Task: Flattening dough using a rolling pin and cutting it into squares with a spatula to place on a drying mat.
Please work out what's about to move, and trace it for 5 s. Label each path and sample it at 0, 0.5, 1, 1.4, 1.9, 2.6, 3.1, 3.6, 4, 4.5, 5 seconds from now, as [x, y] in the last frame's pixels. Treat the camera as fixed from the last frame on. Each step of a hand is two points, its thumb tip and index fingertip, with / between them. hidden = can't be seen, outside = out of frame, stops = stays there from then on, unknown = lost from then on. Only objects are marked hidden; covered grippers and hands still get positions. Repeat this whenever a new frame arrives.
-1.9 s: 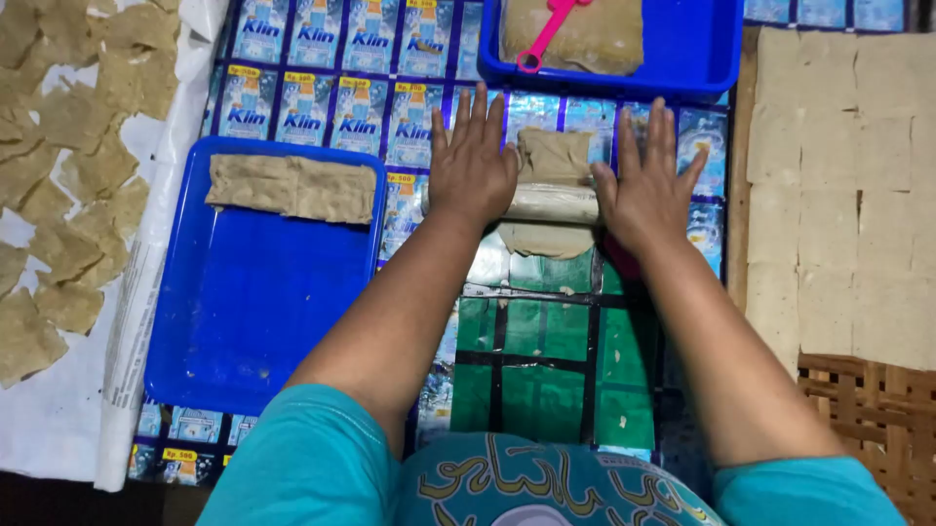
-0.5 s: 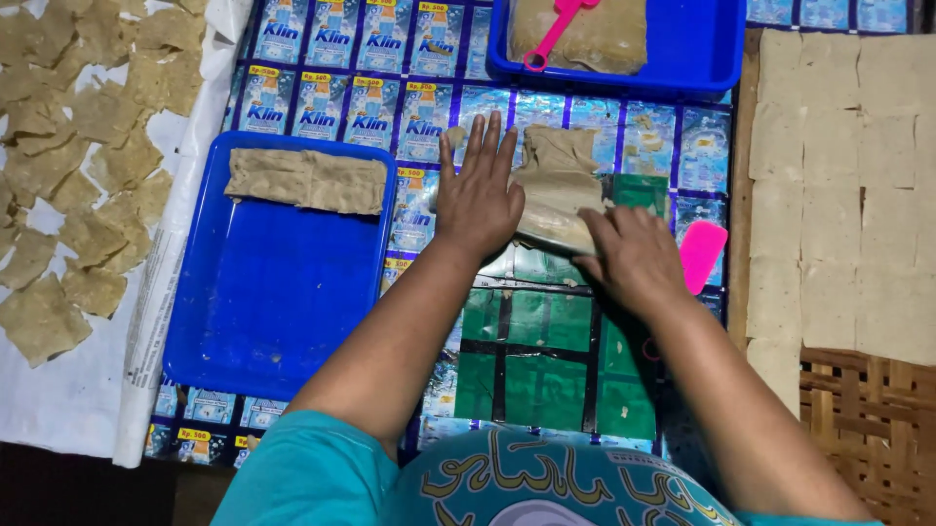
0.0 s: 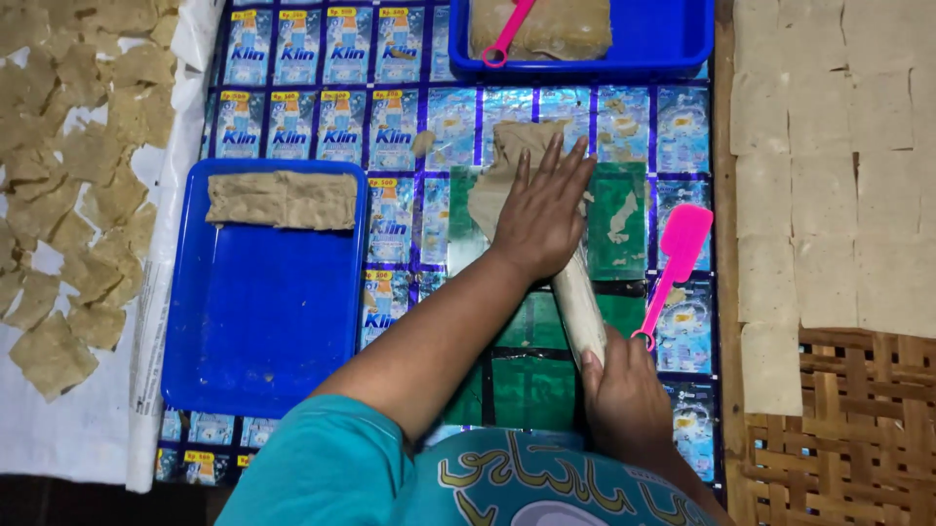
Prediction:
plastic-wrapped rolling pin: [573, 289] [583, 257] [504, 177] [502, 198] [497, 231] [503, 179] [503, 153] [504, 201] [510, 231] [407, 181] [408, 178]
pink spatula: [674, 266] [674, 266] [674, 266] [674, 266] [674, 266] [674, 266] [674, 266] [674, 266] [674, 266] [669, 211] [563, 273]
left hand: [577, 210]/[590, 154] [559, 186]/[558, 189] [437, 156]/[441, 118] [451, 172]/[441, 134] [450, 239]/[441, 199] [460, 142]/[440, 112] [455, 101]/[433, 64] [466, 208]/[453, 166] [477, 257]/[459, 211] [426, 247]/[378, 204] [427, 258]/[400, 216]
right hand: [589, 357]/[608, 327] [641, 330]/[655, 282] [541, 128]/[562, 91] [543, 173]/[567, 132] [546, 249]/[569, 195] [540, 141]/[562, 107] [531, 90]/[555, 43] [543, 208]/[562, 154] [592, 231]/[595, 199] [669, 234]/[684, 222] [571, 283]/[588, 282]

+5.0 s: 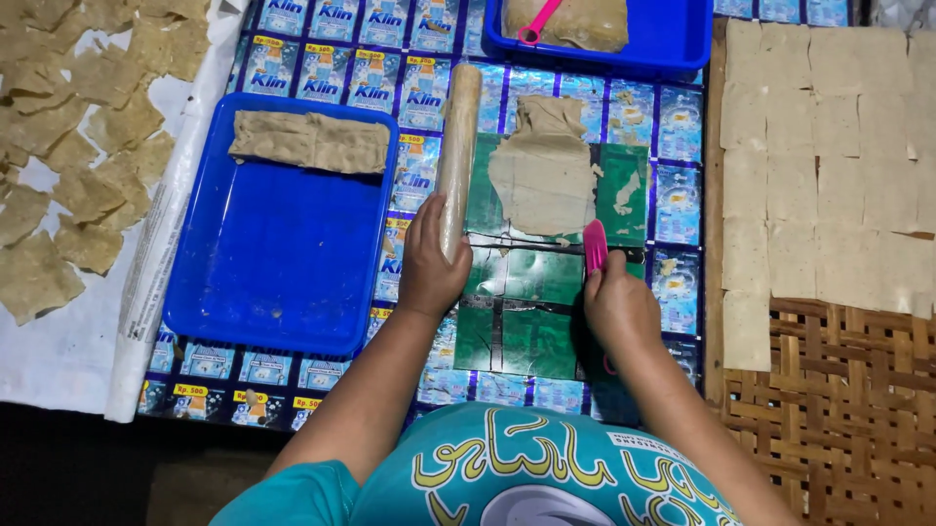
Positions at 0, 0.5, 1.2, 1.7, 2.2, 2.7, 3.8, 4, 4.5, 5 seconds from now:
pink spatula: [597, 263] [592, 233] [590, 184] [521, 256] [518, 219] [522, 168] [619, 162] [606, 157] [551, 148] [612, 195]
right hand: [594, 276]/[606, 278] [592, 243]/[605, 243] [586, 192]/[603, 190] [523, 269]/[535, 258] [520, 230]/[531, 221] [522, 179]/[534, 174] [624, 163]/[629, 163] [614, 161]/[616, 159] [559, 150]/[560, 152] [618, 197]/[620, 195]

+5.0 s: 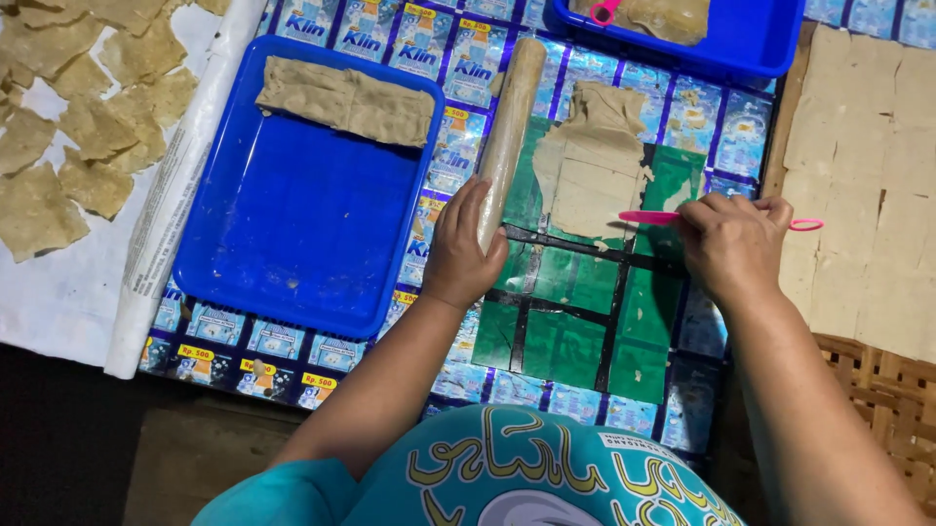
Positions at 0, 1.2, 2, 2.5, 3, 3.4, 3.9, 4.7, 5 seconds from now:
pink spatula: [677, 219] [605, 211] [669, 253] [674, 200] [659, 198] [656, 191] [696, 139] [677, 217] [704, 179]
right hand: [681, 220]/[684, 218] [612, 225]/[609, 214] [664, 274]/[652, 245] [678, 218]/[685, 195] [636, 214]/[649, 220] [636, 209]/[648, 209] [675, 161]/[685, 160] [664, 235]/[672, 230] [685, 195]/[708, 185]

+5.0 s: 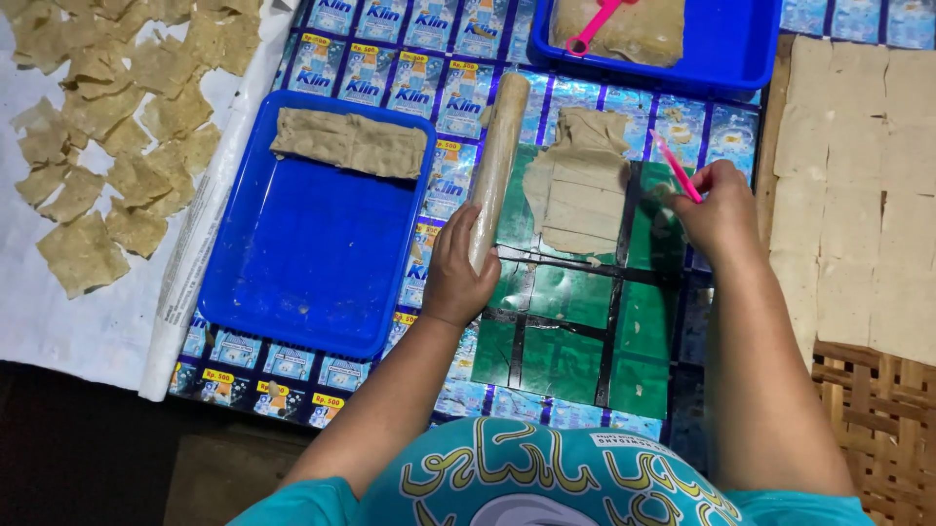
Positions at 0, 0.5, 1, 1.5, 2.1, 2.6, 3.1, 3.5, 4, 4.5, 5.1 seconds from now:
plastic-wrapped rolling pin: [494, 172] [498, 176] [495, 181] [486, 184] [483, 190] [466, 187] stops
pink spatula: [689, 187] [648, 292] [607, 293] [616, 306] [525, 287] [650, 312] [646, 264] [642, 280] [664, 285] stops
thin dough square: [584, 207] [584, 207] [584, 207] [584, 207] [584, 207] [584, 207] [590, 201] [552, 213] [588, 258] [756, 367] [848, 376]
left hand: [491, 253]/[479, 208] [491, 255]/[480, 210] [491, 261]/[479, 217] [488, 266]/[474, 223] [488, 268]/[472, 227] [529, 274]/[529, 230] [588, 243]/[597, 222] [543, 199]/[547, 195] [556, 227]/[563, 222] [610, 327]/[613, 306] [604, 339]/[619, 314]
right hand: [671, 204]/[693, 192] [631, 295]/[635, 308] [604, 302]/[615, 304] [605, 306]/[604, 321] [544, 315]/[532, 264] [662, 331]/[641, 309] [648, 272]/[631, 261] [632, 311]/[644, 272] [635, 271]/[630, 258] [790, 377]/[787, 361] [865, 413]/[881, 402]

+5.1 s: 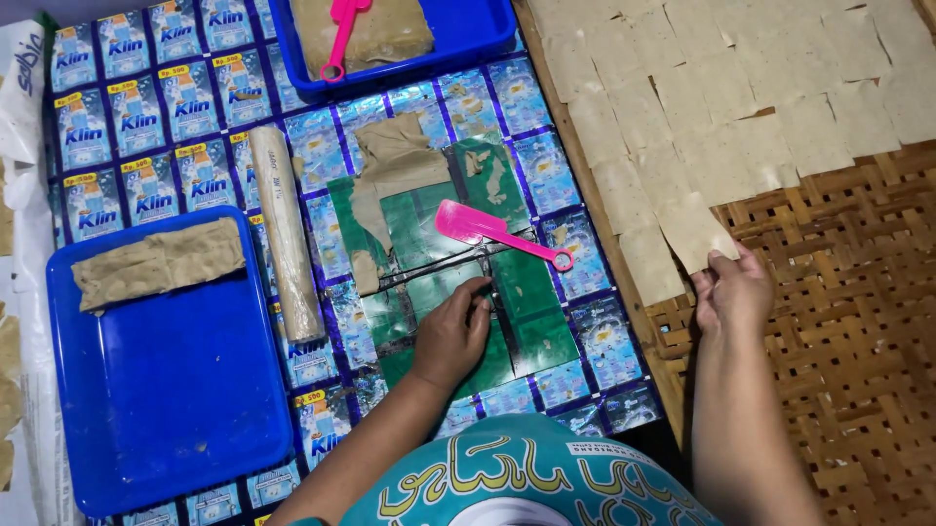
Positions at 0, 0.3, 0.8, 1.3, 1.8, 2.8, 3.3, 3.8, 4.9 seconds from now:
plastic-wrapped rolling pin: [287, 234] [287, 234] [287, 234] [287, 234] [287, 234] [287, 234] [287, 234] [287, 234] [392, 179]
pink spatula: [496, 234] [496, 234] [496, 234] [492, 230] [508, 181] [484, 186] [492, 180] [494, 174] [532, 214]
partly flattened dough sheet: [396, 158] [396, 158] [396, 158] [396, 158] [396, 158] [407, 182] [419, 181] [408, 180] [412, 168]
thin dough square: [696, 234] [698, 244] [696, 243] [703, 253] stops
left hand: [484, 308]/[484, 281] [486, 307]/[484, 281] [484, 311]/[483, 283] [474, 304]/[474, 276] [358, 213]/[349, 189] [384, 204]/[368, 191] [386, 207]/[372, 197] [378, 222]/[346, 188] [396, 191]/[377, 163]
right hand: [718, 257]/[726, 242] [719, 267]/[726, 251] [722, 271]/[730, 257] [517, 254]/[519, 231] [521, 198]/[532, 193] [479, 196]/[489, 193] [487, 196]/[500, 198] [491, 194]/[498, 190] [420, 119]/[449, 130]

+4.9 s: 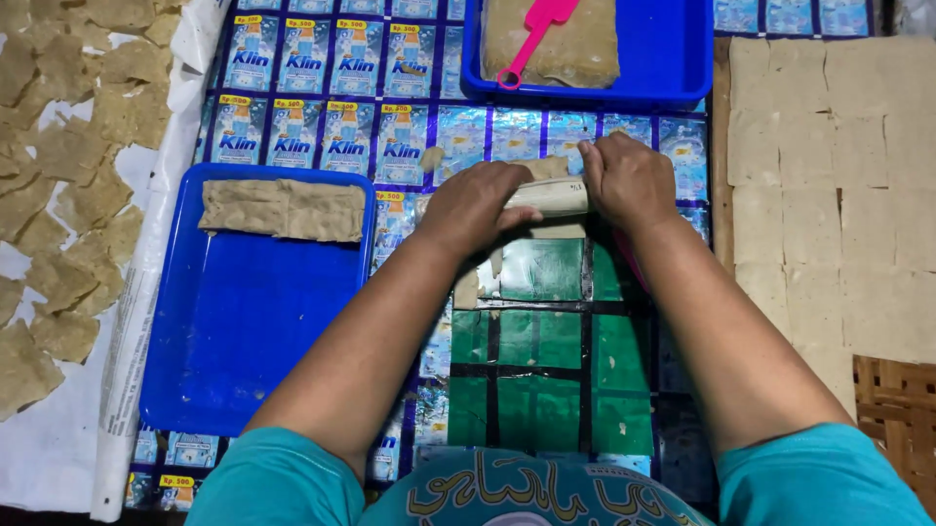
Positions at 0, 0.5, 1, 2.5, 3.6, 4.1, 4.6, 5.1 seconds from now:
plastic-wrapped rolling pin: [534, 202] [524, 208] [525, 217] [523, 198] [504, 267] [509, 276] [513, 229] [514, 207]
left hand: [536, 216]/[526, 182] [518, 159]/[498, 176] [502, 177]/[497, 163] [491, 149]/[479, 101] [465, 287]/[459, 242] [463, 294]/[462, 257] [475, 213]/[456, 178] [476, 161]/[451, 115]
right hand: [582, 149]/[603, 167] [588, 164]/[602, 188] [593, 188]/[595, 173] [569, 142]/[580, 99] [550, 290]/[572, 238] [580, 298]/[552, 262] [544, 210]/[572, 170] [543, 149]/[566, 105]

